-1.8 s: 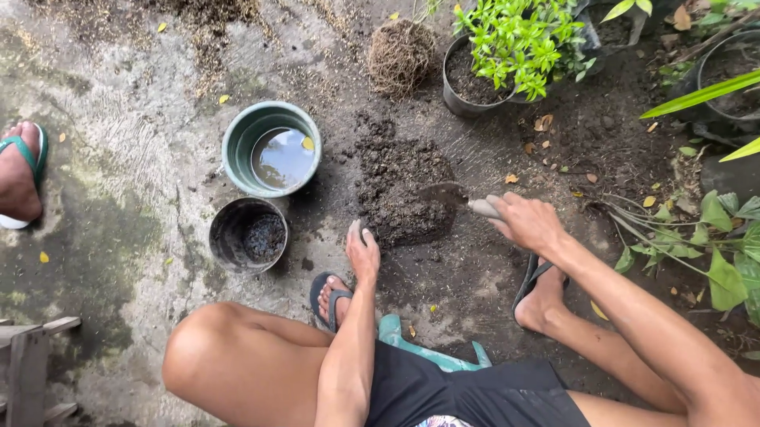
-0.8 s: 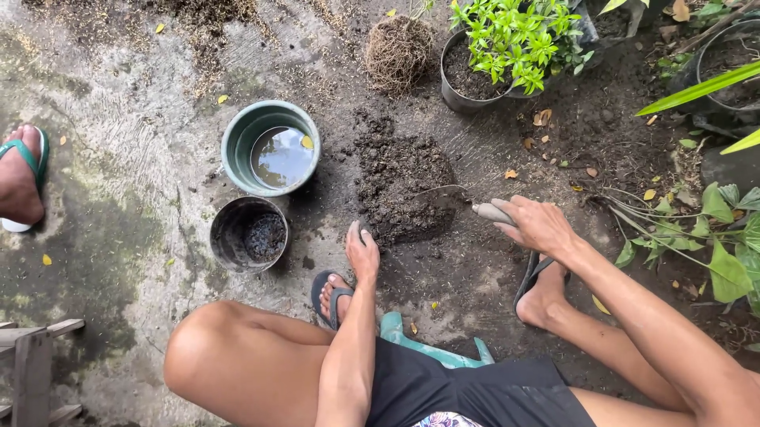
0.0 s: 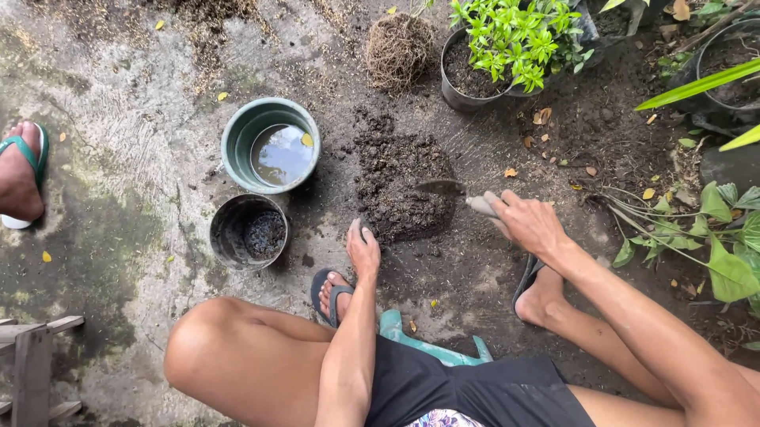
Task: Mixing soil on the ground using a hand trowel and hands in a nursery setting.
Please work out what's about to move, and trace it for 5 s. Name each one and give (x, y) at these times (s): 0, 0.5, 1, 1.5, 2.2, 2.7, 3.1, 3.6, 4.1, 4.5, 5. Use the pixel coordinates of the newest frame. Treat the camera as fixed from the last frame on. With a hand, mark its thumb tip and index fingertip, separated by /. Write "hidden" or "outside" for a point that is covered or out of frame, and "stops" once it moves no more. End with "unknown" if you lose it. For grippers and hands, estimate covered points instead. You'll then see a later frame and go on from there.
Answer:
metal hand trowel: (455, 193) (453, 201) (449, 196) (453, 196) (456, 190) (457, 191) (459, 193) (457, 194) (460, 191) (482, 181) (457, 219)
left hand: (365, 231)/(359, 219) (364, 231)/(359, 219) (364, 231)/(359, 219) (365, 231)/(360, 220) (414, 205)/(409, 188) (411, 206)/(407, 191) (408, 211)/(409, 198) (405, 220)/(410, 199) (411, 209)/(412, 192) (415, 196)/(412, 190) (495, 145)/(484, 143)
right hand: (495, 222)/(499, 209) (489, 228)/(490, 218) (486, 222)/(483, 209) (500, 221)/(495, 202) (495, 219)/(496, 206) (493, 221)/(493, 208) (496, 222)/(499, 214) (491, 227)/(489, 209) (490, 227)/(491, 211) (508, 217)/(511, 201) (487, 236)/(484, 219)

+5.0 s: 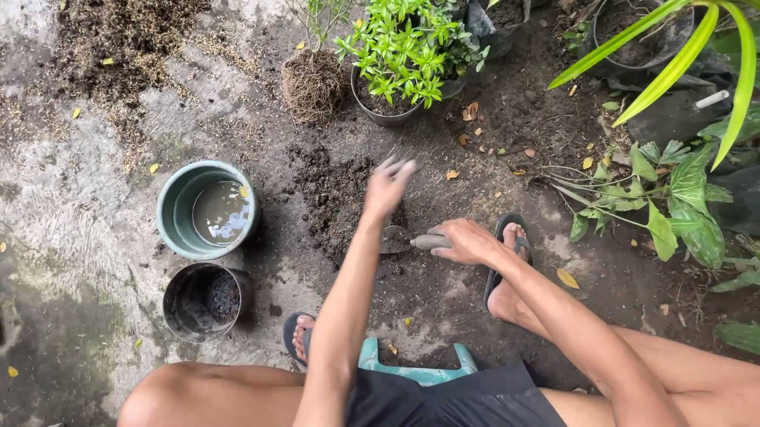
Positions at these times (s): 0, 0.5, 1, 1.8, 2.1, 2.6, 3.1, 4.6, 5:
metal hand trowel: (403, 241) (397, 212) (342, 138) (340, 181) (338, 144) (321, 165) (351, 179) (367, 238) (371, 213)
left hand: (417, 164)/(410, 161) (317, 217)/(321, 230) (312, 248)/(318, 247) (294, 245)/(303, 239) (296, 246)/(305, 241) (294, 244)/(302, 238) (294, 243)/(295, 236) (312, 254)/(307, 236) (311, 258)/(306, 242)
right hand: (434, 252)/(430, 234) (428, 232)/(431, 221) (363, 163)/(364, 144) (379, 177)/(360, 172) (371, 159)/(358, 144) (344, 163)/(353, 163) (380, 181)/(383, 168) (393, 241)/(412, 261) (391, 218)/(402, 244)

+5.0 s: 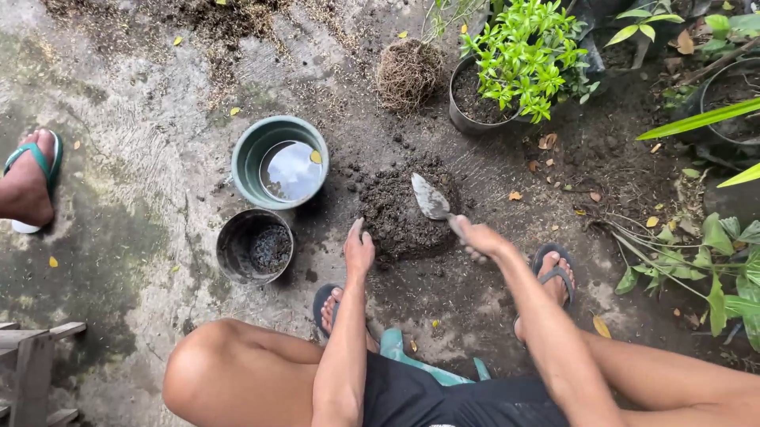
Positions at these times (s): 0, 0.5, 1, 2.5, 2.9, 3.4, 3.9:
metal hand trowel: (439, 208) (425, 233) (410, 288) (414, 236) (428, 230) (441, 231) (416, 228)
left hand: (366, 235)/(363, 219) (365, 236)/(362, 219) (346, 234)/(341, 219) (374, 243)/(374, 227) (382, 245)/(381, 227) (382, 242)/(380, 225) (370, 243)/(368, 227)
right hand: (459, 218)/(460, 246) (446, 236)/(454, 264) (438, 300)/(442, 296) (437, 242)/(431, 263) (451, 238)/(443, 258) (460, 239)/(455, 267) (430, 237)/(428, 266)

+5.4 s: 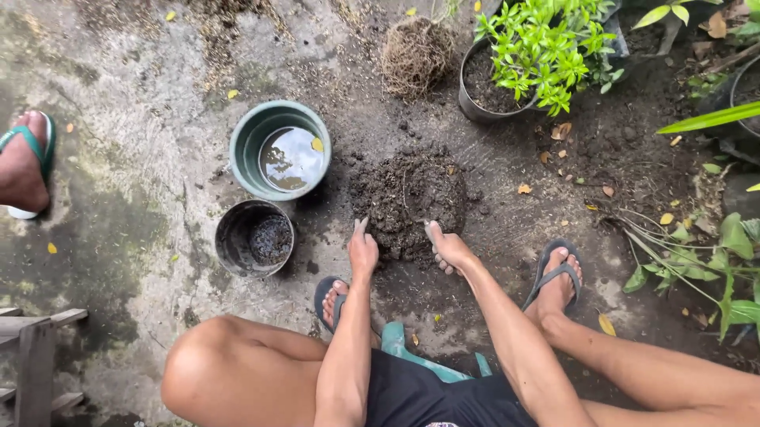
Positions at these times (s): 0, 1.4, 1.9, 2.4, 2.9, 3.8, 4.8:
metal hand trowel: (418, 215) (437, 219) (439, 217) (439, 218) (455, 216) (462, 234) (470, 231)
right hand: (434, 223)/(433, 252) (455, 228)/(454, 258) (455, 228)/(449, 258) (453, 230)/(447, 258) (476, 228)/(472, 258) (482, 237)/(481, 267) (458, 254)/(465, 254)

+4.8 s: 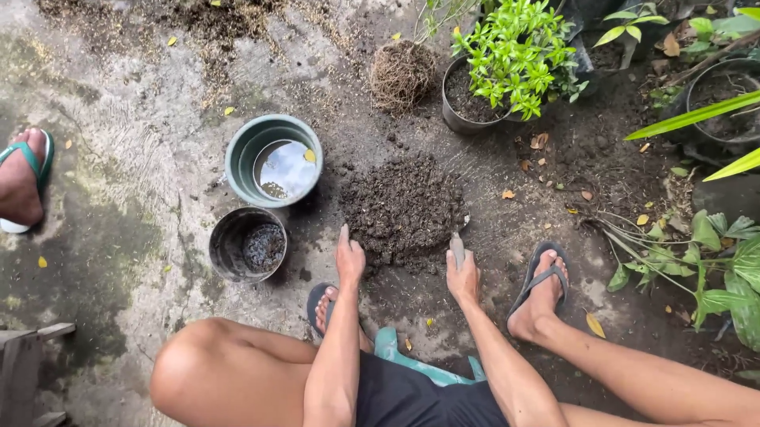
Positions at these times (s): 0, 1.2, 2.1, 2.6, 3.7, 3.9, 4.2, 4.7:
metal hand trowel: (458, 232) (421, 190) (419, 191) (420, 194) (389, 263) (395, 267) (407, 245) (419, 228)
left hand: (353, 245)/(347, 225) (358, 245)/(353, 226) (361, 245)/(357, 226) (360, 244)/(355, 224) (355, 240)/(349, 222) (342, 242)/(337, 226) (351, 244)/(349, 230) (372, 247)/(363, 227)
right hand: (447, 255)/(454, 256) (432, 212)/(444, 218) (430, 224)/(446, 227) (432, 224)/(448, 222) (410, 272)/(420, 288) (423, 277)/(435, 291) (436, 249)/(436, 276) (435, 244)/(450, 257)

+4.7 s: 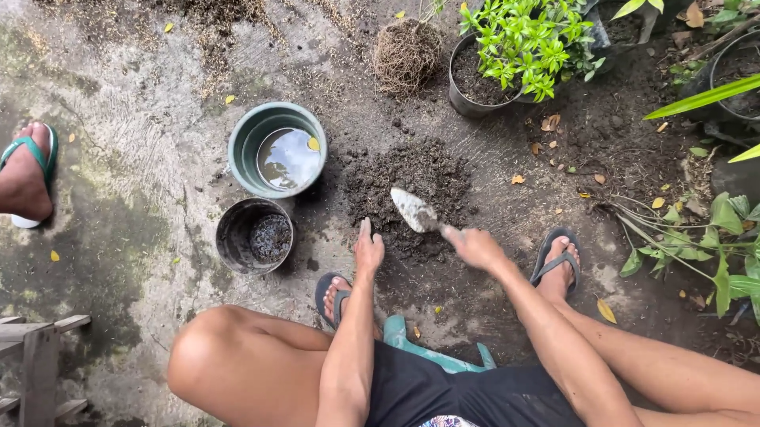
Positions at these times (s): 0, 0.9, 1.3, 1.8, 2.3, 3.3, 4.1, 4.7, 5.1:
metal hand trowel: (425, 218) (402, 257) (365, 239) (379, 237) (411, 218) (414, 206) (436, 242) (413, 208) (435, 237)
left hand: (378, 238)/(368, 218) (322, 241)/(320, 223) (327, 245)/(325, 228) (338, 243)/(336, 226) (355, 238)/(357, 221) stops
right hand: (442, 234)/(457, 247) (433, 257)/(446, 284) (381, 245)/(379, 272) (397, 250)/(386, 275) (430, 241)/(415, 264) (416, 233)/(432, 240) (459, 245)/(476, 267) (426, 223)/(444, 227) (458, 236)/(474, 258)

